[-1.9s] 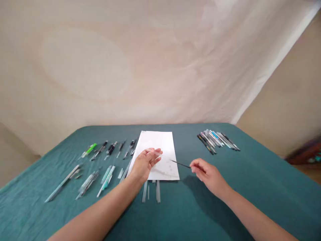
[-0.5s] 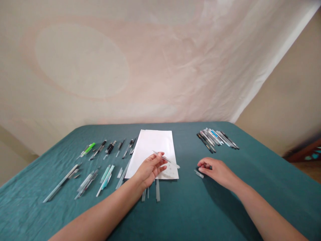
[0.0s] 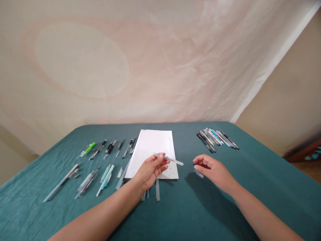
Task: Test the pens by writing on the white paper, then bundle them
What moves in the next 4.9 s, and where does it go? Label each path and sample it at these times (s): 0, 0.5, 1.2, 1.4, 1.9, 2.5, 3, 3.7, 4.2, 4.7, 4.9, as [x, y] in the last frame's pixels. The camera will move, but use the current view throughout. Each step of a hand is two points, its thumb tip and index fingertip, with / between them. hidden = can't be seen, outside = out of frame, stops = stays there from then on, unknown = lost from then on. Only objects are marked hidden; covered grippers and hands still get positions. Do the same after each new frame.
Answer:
translucent pen barrel: [169, 159] [173, 162] stops
small black pen end plug: [195, 164] [190, 167] [189, 168] [189, 169] [190, 166] [191, 166] [190, 165] [190, 168] stops
left hand: [164, 156]/[164, 155] [167, 159]/[168, 158] [168, 159]/[169, 159] [168, 160]/[169, 159] [169, 161]/[170, 160] stops
right hand: [196, 167]/[195, 164] [192, 170]/[191, 167] [190, 171]/[190, 169] [190, 172]/[189, 171] [191, 168]/[190, 168] [192, 168]/[192, 171] [191, 170]/[190, 170] stops

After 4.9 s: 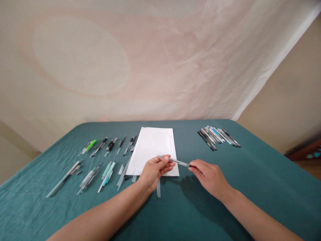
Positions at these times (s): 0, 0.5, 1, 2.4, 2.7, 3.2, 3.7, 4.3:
translucent pen barrel: [174, 161] [174, 161] [174, 161] [175, 160] [174, 160] [175, 159] [193, 179] [201, 161]
small black pen end plug: [190, 165] [190, 166] [190, 165] hidden hidden hidden [214, 193] [207, 175]
left hand: [169, 158]/[169, 159] [170, 158]/[170, 158] [169, 158]/[170, 159] [170, 158]/[172, 157] [171, 157]/[171, 156] [169, 156]/[171, 156] [184, 172]/[188, 177] [164, 173]/[167, 172]
right hand: [192, 169]/[190, 169] [192, 168]/[190, 171] [193, 168]/[190, 169] [193, 165]/[196, 176] [192, 165]/[194, 176] [193, 168]/[195, 177] [191, 182]/[180, 170] [200, 167]/[195, 163]

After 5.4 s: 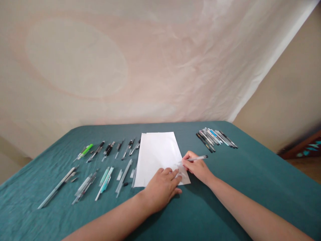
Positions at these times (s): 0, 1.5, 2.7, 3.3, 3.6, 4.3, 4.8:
translucent pen barrel: [192, 160] [190, 161] [191, 161] [206, 161] [201, 162] [188, 173] [196, 155]
small black pen end plug: [207, 157] [201, 157] [204, 157] [213, 171] [209, 174] [193, 195] [211, 147]
clear pen cap: hidden hidden hidden [197, 162] [191, 162] [176, 166] [169, 170]
left hand: [182, 192]/[184, 178] [183, 194]/[184, 178] [182, 193]/[184, 178] [180, 182]/[181, 182] [175, 172]/[177, 168] [175, 165]/[174, 166] [177, 173]/[175, 167]
right hand: [184, 162]/[185, 163] [183, 163]/[184, 165] [185, 162]/[185, 164] [204, 165]/[201, 161] [195, 165]/[193, 162] [181, 170]/[178, 160] [192, 156]/[191, 159]

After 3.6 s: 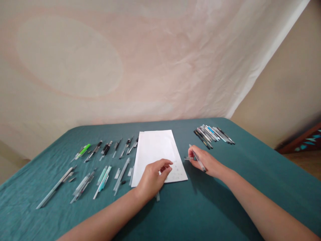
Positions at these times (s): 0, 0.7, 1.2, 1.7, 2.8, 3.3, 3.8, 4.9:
translucent pen barrel: [198, 158] [185, 169] [192, 152] [190, 153] [176, 161] [162, 174] [158, 179] [195, 136]
small black pen end plug: [206, 170] [189, 191] [207, 143] [202, 142] hidden hidden hidden hidden
clear pen cap: [188, 159] [173, 163] [166, 167] [173, 169] [163, 159] [156, 157] [156, 160] [188, 125]
left hand: [172, 169]/[174, 165] [172, 162]/[171, 163] [174, 170]/[172, 164] [176, 173]/[180, 169] [162, 153]/[171, 155] [153, 146]/[159, 158] [157, 152]/[161, 165] [167, 181]/[169, 158]
right hand: [192, 162]/[190, 158] [177, 166]/[174, 157] [188, 152]/[187, 155] [187, 154]/[186, 158] [182, 164]/[177, 164] [164, 188]/[163, 193] [161, 194]/[162, 203] [200, 144]/[201, 146]

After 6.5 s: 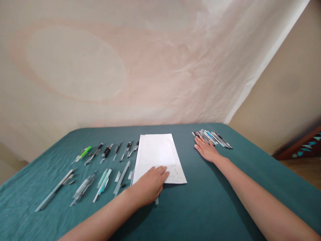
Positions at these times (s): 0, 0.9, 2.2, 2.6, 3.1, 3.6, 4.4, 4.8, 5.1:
white paper: [158, 157] [198, 158] [189, 166] stops
translucent pen barrel: [157, 201] [157, 201] [157, 201] [157, 201] [157, 201] [157, 201] [163, 185] [162, 184] [162, 182]
thin black ink refill: hidden [155, 192] [156, 184] [157, 180] [157, 178] [159, 178] [178, 154] [176, 151] [175, 151]
left hand: [161, 185]/[172, 175] [165, 170]/[170, 167] [147, 179]/[152, 177] [147, 178]/[152, 176] [147, 178]/[153, 177] [147, 179]/[154, 177] [163, 173]/[159, 176] [166, 178]/[167, 180] [168, 178]/[169, 179]
right hand: [196, 146]/[195, 139] [211, 153]/[207, 148] [159, 190]/[160, 187] [162, 184]/[163, 185] [163, 183]/[165, 184] [163, 183]/[163, 184] [175, 158]/[175, 158] [177, 153]/[176, 152] [176, 154]/[174, 154]

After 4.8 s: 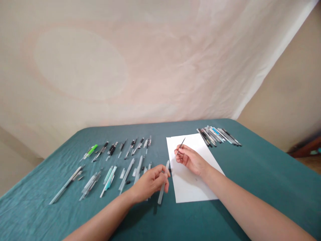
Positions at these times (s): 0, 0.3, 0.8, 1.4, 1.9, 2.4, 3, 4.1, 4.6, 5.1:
translucent pen barrel: [164, 182] [163, 179] [138, 152] [138, 153] [146, 157] [145, 155] [145, 157] [147, 158] [148, 158] [150, 159]
thin black ink refill: [180, 148] [178, 149] [165, 166] [163, 168] [156, 163] hidden hidden hidden hidden hidden
small black pen end plug: hidden hidden hidden hidden hidden [169, 170] [167, 162] [167, 161] stops
left hand: [169, 175]/[170, 178] [171, 175]/[172, 177] [139, 151]/[140, 151] [142, 150]/[142, 152] [150, 154]/[152, 156] [149, 154]/[149, 155] [149, 154]/[148, 156] [151, 155]/[150, 156] [153, 157]/[153, 158] [154, 158]/[155, 160]
right hand: [180, 150]/[179, 149] [179, 151]/[177, 151] [169, 171]/[167, 175] [168, 172]/[166, 175] [167, 176]/[162, 165] [170, 164]/[169, 162] [171, 164]/[169, 164] [171, 163]/[169, 162] [171, 163]/[169, 161] [172, 162]/[170, 160]

